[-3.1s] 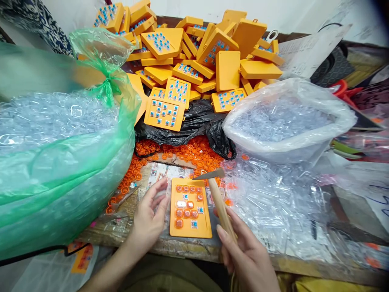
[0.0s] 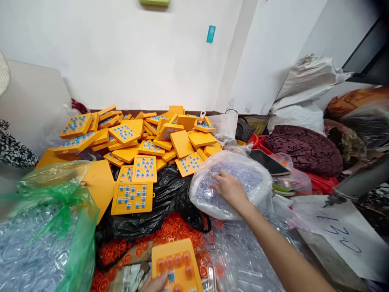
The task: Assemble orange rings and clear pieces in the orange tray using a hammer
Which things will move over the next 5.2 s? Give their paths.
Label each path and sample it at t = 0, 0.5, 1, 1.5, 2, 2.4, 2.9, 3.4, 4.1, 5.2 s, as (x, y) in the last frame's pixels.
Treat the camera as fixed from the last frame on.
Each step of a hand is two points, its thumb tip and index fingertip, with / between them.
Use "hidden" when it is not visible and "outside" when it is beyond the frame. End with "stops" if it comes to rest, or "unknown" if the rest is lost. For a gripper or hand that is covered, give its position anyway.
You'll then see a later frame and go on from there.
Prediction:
small clear plastic cap: hidden (226, 190) outside hidden hidden hidden hidden hidden hidden hidden
right hand: (211, 183)/(212, 179) (222, 193)/(219, 187) outside outside outside (241, 245)/(240, 234) (235, 239)/(236, 224) (223, 258)/(219, 243) outside/(198, 275) (201, 264)/(195, 255)

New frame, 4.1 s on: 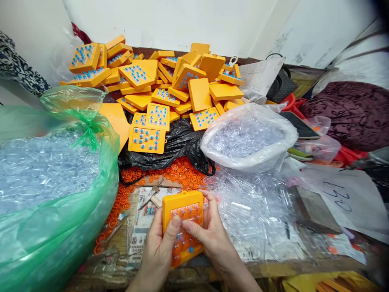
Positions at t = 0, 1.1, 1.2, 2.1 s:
orange tray with orange rings: (184, 227) (170, 214) (168, 213) (167, 208)
long clear plastic piece: hidden (195, 186) (202, 185) (175, 224)
left hand: (177, 213)/(173, 199) (166, 217)/(165, 200) (166, 219)/(164, 198) (174, 236)/(170, 199)
right hand: (185, 219)/(200, 194) (203, 189)/(198, 185) (203, 186)/(196, 184) (184, 226)/(180, 225)

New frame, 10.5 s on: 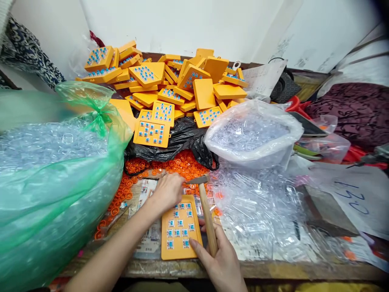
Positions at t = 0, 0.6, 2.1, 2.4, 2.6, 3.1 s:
wooden-handled hammer: (207, 215) (210, 222) (223, 218) (215, 216) (216, 222) (211, 226)
left hand: (178, 186)/(182, 187) (160, 207)/(166, 194) (178, 187)/(182, 186) (154, 197)/(159, 197) (165, 201)/(171, 190) (172, 203)/(173, 182)
right hand: (193, 235)/(197, 225) (209, 244)/(208, 221) (218, 234)/(227, 214) (214, 236)/(217, 216) (217, 245)/(217, 221) (216, 247)/(211, 222)

